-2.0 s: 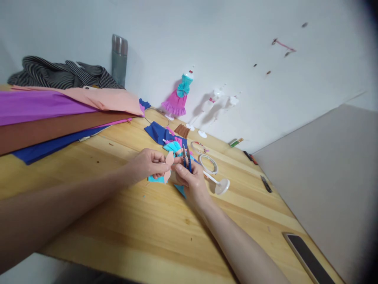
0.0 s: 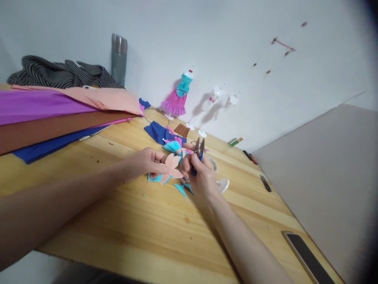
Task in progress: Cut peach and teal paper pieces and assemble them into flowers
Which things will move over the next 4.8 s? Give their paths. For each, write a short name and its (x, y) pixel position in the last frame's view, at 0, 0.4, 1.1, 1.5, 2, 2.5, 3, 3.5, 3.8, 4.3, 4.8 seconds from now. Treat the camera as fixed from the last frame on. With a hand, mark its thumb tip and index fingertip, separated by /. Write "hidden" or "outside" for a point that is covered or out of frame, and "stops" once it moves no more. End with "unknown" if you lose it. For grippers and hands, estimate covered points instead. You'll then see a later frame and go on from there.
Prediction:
peach and teal layered paper flower: (171, 169) (171, 170) (160, 132) (201, 127) (196, 134) (187, 136) (184, 144) (185, 137) (184, 134) (184, 134) (187, 146)
blue-handled thread snips: (197, 155) (206, 161) (182, 181) (232, 150) (215, 138) (208, 135) (205, 138) (208, 138) stops
left hand: (169, 171)/(165, 179) (170, 172)/(164, 181) (162, 137)/(153, 144) (201, 131)/(190, 132) (195, 140)/(193, 143) (187, 142)/(181, 146) (181, 145)/(176, 150) (191, 137)/(181, 142) (194, 138)/(187, 138) (191, 138)/(189, 138) (183, 149)/(182, 154)
right hand: (190, 154)/(186, 152) (197, 155)/(191, 166) (170, 182)/(171, 190) (215, 139)/(208, 137) (207, 126)/(198, 138) (185, 135)/(188, 137) (183, 139)/(189, 141) unknown

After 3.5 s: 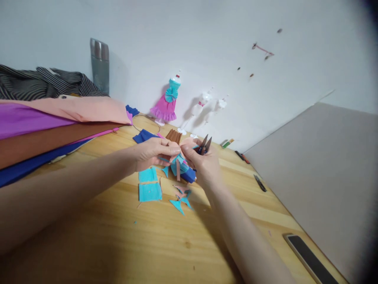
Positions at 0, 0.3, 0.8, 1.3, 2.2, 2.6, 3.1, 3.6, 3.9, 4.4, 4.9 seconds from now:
peach and teal layered paper flower: (177, 150) (176, 146) (176, 145) (180, 160) (180, 164) (182, 164) (181, 163) (180, 162) (180, 162) (180, 162) (178, 157)
blue-handled thread snips: (202, 149) (204, 148) (203, 150) (203, 152) (202, 151) (208, 150) (211, 158) (201, 166) (200, 163) (198, 161) (196, 160)
left hand: (184, 150)/(173, 156) (187, 150)/(180, 150) (184, 150)/(182, 150) (176, 163)/(176, 169) (174, 167)/(178, 171) (177, 167)/(181, 171) (180, 167)/(181, 167) (179, 166)/(179, 163) (180, 167)/(179, 165) (180, 167)/(179, 170) (175, 158)/(178, 160)

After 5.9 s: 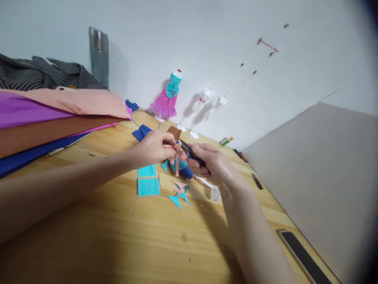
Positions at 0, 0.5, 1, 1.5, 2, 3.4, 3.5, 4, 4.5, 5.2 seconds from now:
blue-handled thread snips: (191, 153) (188, 155) (188, 155) (186, 155) (207, 145) (200, 153) (207, 150) (204, 144) (204, 144) (211, 145)
left hand: (175, 153)/(179, 155) (171, 152)/(176, 152) (171, 152)/(176, 152) (172, 151)/(175, 153) (179, 152)/(177, 155) (180, 157)/(182, 158) (181, 156)/(181, 157) (185, 162)/(180, 164) stops
right hand: (186, 146)/(186, 158) (185, 147)/(182, 160) (183, 147)/(180, 162) (182, 148)/(180, 163) (201, 139)/(194, 151) (198, 144)/(196, 162) (201, 144)/(197, 157) (188, 151)/(193, 156) (189, 150)/(198, 159) (192, 154)/(193, 153)

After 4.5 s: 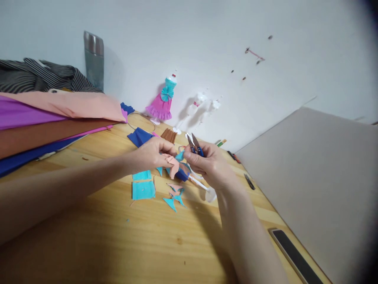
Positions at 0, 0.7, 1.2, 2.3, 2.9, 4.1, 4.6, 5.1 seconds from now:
peach and teal layered paper flower: (175, 161) (175, 161) (175, 161) (178, 164) (178, 165) (173, 160) (174, 150) (173, 153)
blue-handled thread snips: (196, 147) (203, 148) (195, 150) (197, 145) (196, 148) (199, 147) (196, 148) (189, 151)
left hand: (178, 165)/(173, 167) (179, 164)/(173, 166) (178, 163)/(175, 167) (180, 167)/(176, 170) (180, 168)/(175, 169) (174, 162)/(169, 162) (166, 152)/(163, 154) (168, 155)/(165, 157)
right hand: (182, 153)/(191, 161) (185, 157)/(186, 156) (179, 156)/(180, 161) (183, 145)/(189, 157) (183, 151)/(189, 161) (187, 154)/(186, 152) (174, 155)/(175, 137) (163, 161)/(181, 163)

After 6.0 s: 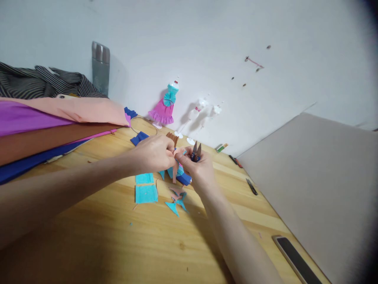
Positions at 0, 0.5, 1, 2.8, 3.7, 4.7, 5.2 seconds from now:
peach and teal layered paper flower: (177, 154) (182, 148) (179, 152) (178, 153) (178, 155) (186, 150) (180, 150)
blue-handled thread snips: (196, 153) (208, 151) (201, 151) (201, 152) (200, 151) (207, 153) (204, 153)
left hand: (171, 160)/(167, 163) (184, 152)/(181, 157) (187, 152)/(180, 159) unknown
right hand: (176, 153)/(181, 160) (188, 147)/(192, 152) (183, 148)/(189, 159) (183, 148)/(191, 158) (183, 151)/(186, 157) (188, 147)/(195, 157) (184, 148)/(185, 153)

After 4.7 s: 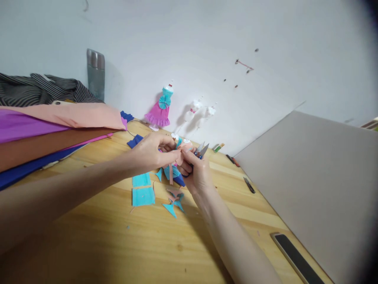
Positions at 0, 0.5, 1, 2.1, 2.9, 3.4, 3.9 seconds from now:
peach and teal layered paper flower: (180, 151) (174, 152) (175, 153) (169, 156) (171, 156) (167, 158) (165, 159)
blue-handled thread snips: (200, 154) (197, 155) (201, 154) (190, 179) (191, 176) (188, 178) (188, 179)
left hand: (183, 157)/(180, 162) (178, 155)/(175, 156) (184, 157)/(176, 155) (176, 139)/(175, 158) (169, 166)/(178, 159) (179, 149)/(175, 159) (178, 155)/(170, 162)
right hand: (181, 149)/(189, 158) (178, 150)/(179, 155) (181, 151)/(181, 152) (177, 166)/(171, 162) (177, 165)/(171, 164) (177, 167)/(170, 164) (175, 168)/(169, 166)

